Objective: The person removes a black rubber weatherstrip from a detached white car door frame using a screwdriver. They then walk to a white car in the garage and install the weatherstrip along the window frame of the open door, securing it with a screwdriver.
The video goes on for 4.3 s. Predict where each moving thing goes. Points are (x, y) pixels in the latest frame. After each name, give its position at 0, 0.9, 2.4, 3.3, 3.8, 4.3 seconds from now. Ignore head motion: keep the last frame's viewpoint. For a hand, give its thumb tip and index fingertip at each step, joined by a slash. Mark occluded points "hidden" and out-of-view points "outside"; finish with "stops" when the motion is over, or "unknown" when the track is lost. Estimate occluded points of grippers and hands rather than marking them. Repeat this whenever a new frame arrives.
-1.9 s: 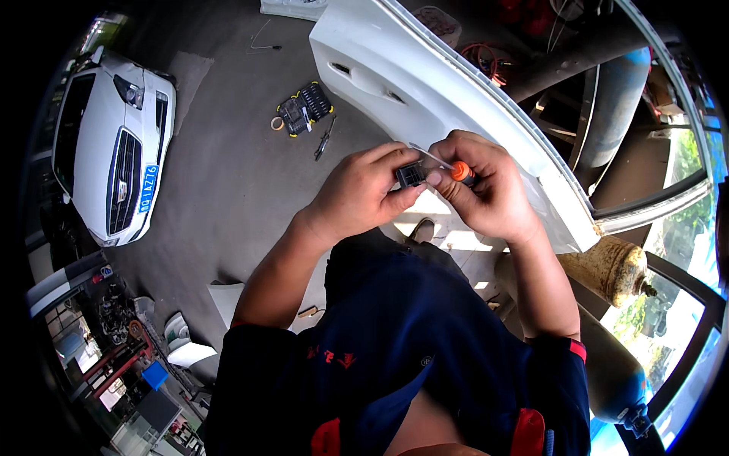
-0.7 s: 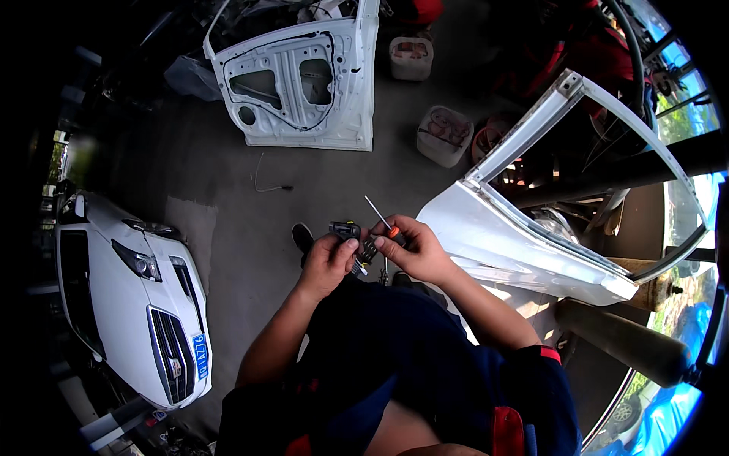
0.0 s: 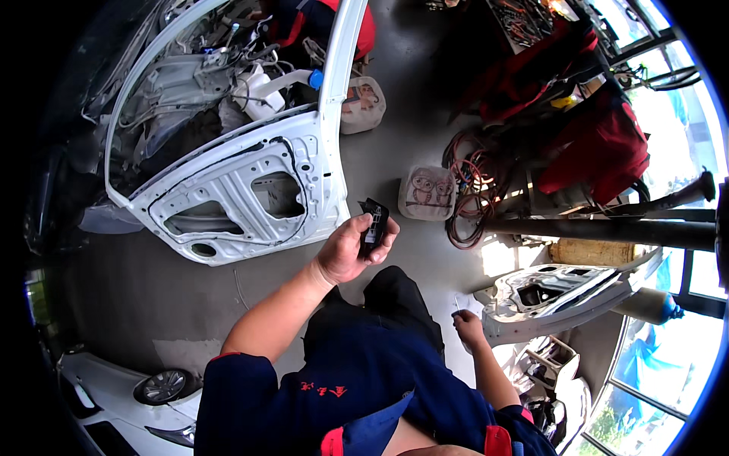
small black plastic corner trim piece: (372, 226) hidden outside outside outside outside
orange and black screwdriver: (458, 312) (459, 129) outside outside outside outside
left hand: (366, 216)/(395, 235) (427, 73)/(416, 78) outside outside outside outside
right hand: (454, 316)/(454, 316) (456, 128)/(451, 130) outside outside outside outside

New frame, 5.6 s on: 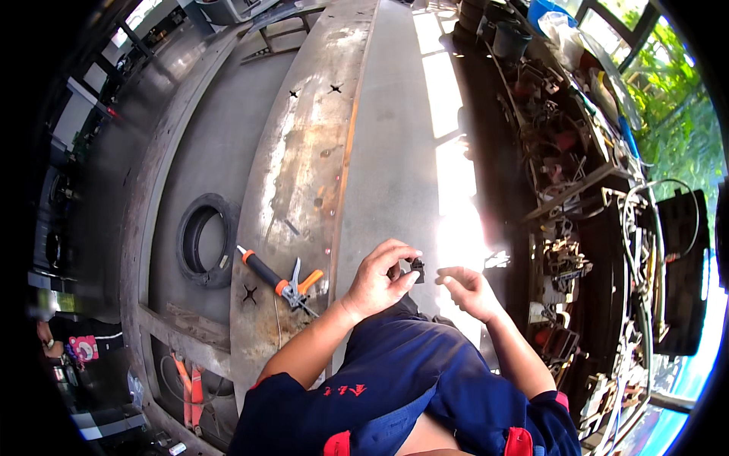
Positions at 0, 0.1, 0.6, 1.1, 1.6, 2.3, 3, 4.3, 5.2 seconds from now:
small black plastic corner trim piece: (416, 270) (429, 207) (385, 67) (392, 15) outside outside outside outside outside
orange and black screwdriver: (451, 280) (489, 256) (492, 160) (470, 64) (459, 37) outside outside outside outside
left hand: (418, 275)/(422, 256) (432, 216)/(437, 197) (389, 69)/(390, 64) (394, 15)/(394, 14) outside outside outside outside outside
right hand: (449, 283)/(445, 279) (481, 262)/(480, 262) (490, 165)/(491, 169) (469, 65)/(469, 68) (456, 37)/(456, 37) (440, 2)/(440, 3) outside outside outside

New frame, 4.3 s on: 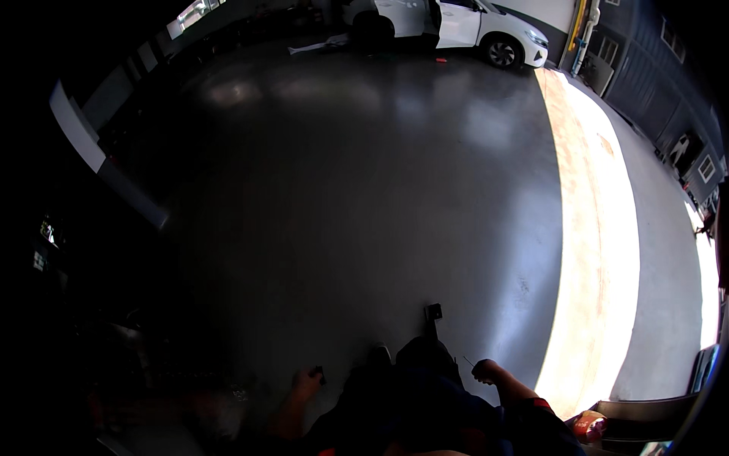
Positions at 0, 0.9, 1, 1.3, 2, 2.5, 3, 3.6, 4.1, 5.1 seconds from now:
small black plastic corner trim piece: (318, 374) (343, 172) (343, 151) (356, 97) (369, 79) (383, 44) (394, 29) (406, 10) (412, 4) outside
orange and black screwdriver: (475, 369) (457, 150) (455, 155) (446, 135) (438, 72) (436, 70) (425, 28) (412, 10) (417, 4) (428, 5)
left hand: (320, 376)/(315, 371) (343, 169)/(338, 174) (347, 149)/(343, 154) (358, 95)/(355, 96) (369, 77)/(367, 80) (385, 43)/(384, 43) (395, 28)/(394, 28) (407, 11)/(407, 10) (413, 4)/(413, 3) outside/(417, 0)
right hand: (472, 373)/(475, 379) (453, 152)/(453, 156) (454, 156)/(454, 160) (442, 136)/(444, 138) (436, 72)/(435, 74) (435, 69)/(436, 72) (422, 27)/(422, 29) (410, 10)/(410, 10) (414, 4)/(415, 4) (426, 4)/(426, 4)

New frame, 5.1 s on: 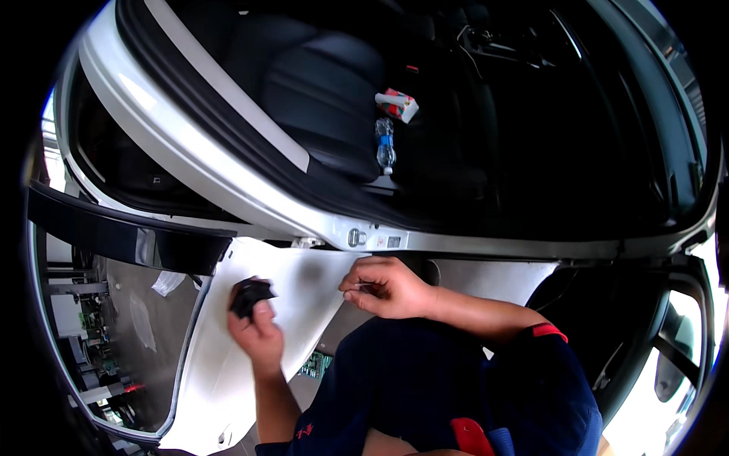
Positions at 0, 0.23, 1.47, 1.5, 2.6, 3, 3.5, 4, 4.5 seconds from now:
small black plastic corner trim piece: (251, 296) (161, 315) (51, 201) (51, 202) (50, 196) (49, 200) stops
orange and black screwdriver: (370, 288) (375, 267) (76, 218) (71, 212) (51, 151) (54, 147) (54, 145) (52, 142) hidden
left hand: (254, 300)/(257, 288) (156, 316)/(168, 312) (53, 200)/(69, 201) (53, 200)/(69, 201) (54, 195)/(68, 184) (54, 185)/(70, 173) (54, 183)/(69, 175) (49, 184)/(67, 174) (43, 198)/(67, 174)
right hand: (353, 298)/(349, 291) (358, 277)/(358, 276) (61, 215)/(65, 193) (53, 210)/(58, 187) unknown

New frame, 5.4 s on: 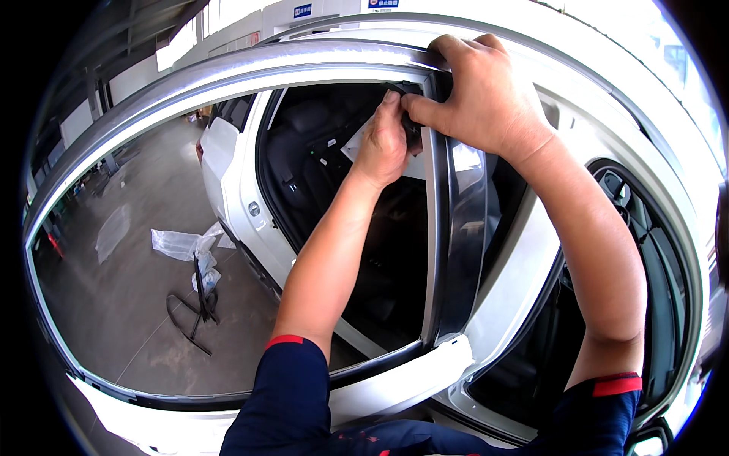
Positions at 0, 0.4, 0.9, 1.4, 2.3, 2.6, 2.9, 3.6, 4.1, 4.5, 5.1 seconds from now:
orange and black screwdriver: hidden hidden hidden hidden (474, 85) (472, 86) (473, 89) (480, 105) (479, 104) (481, 105) (554, 101)
left hand: (384, 94)/(423, 100) (382, 96)/(440, 100) (379, 93)/(443, 100) (379, 91)/(418, 103) (475, 124)/(435, 146) (459, 123)/(420, 145) (455, 117)/(417, 140) (400, 138)/(395, 128) (382, 137)/(386, 119) (379, 139)/(384, 118) (396, 172)/(406, 144)
right hand: (425, 93)/(452, 65) (416, 92)/(445, 64) (409, 95)/(439, 71) (431, 94)/(443, 62) (454, 63)/(434, 88) (453, 65)/(433, 88) (454, 68)/(436, 91) (458, 74)/(439, 95) (456, 77)/(437, 94) (457, 79)/(439, 97) (527, 80)/(498, 78)

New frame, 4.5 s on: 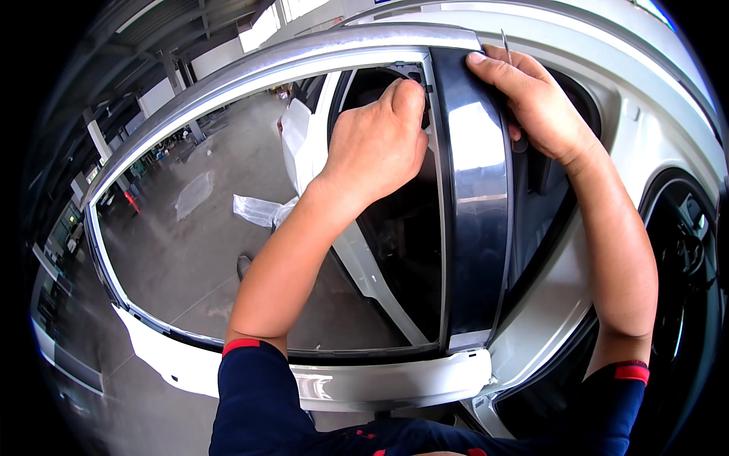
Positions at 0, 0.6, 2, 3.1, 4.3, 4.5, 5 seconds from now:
orange and black screwdriver: (513, 87) (586, 72) (434, 298) (435, 289) (433, 277) (435, 289) (403, 221)
left hand: (407, 126)/(407, 105) (415, 161)/(425, 132) (453, 310)/(449, 310) (455, 309)/(449, 314) (449, 296)/(445, 305) (453, 301)/(448, 311) (432, 237)/(441, 227)
right hand: (473, 57)/(467, 80) (539, 44)/(516, 49) (364, 150)/(417, 144) (386, 145)/(430, 138) (346, 227)/(368, 219) (395, 146)/(424, 140) (427, 22)/(449, 28)

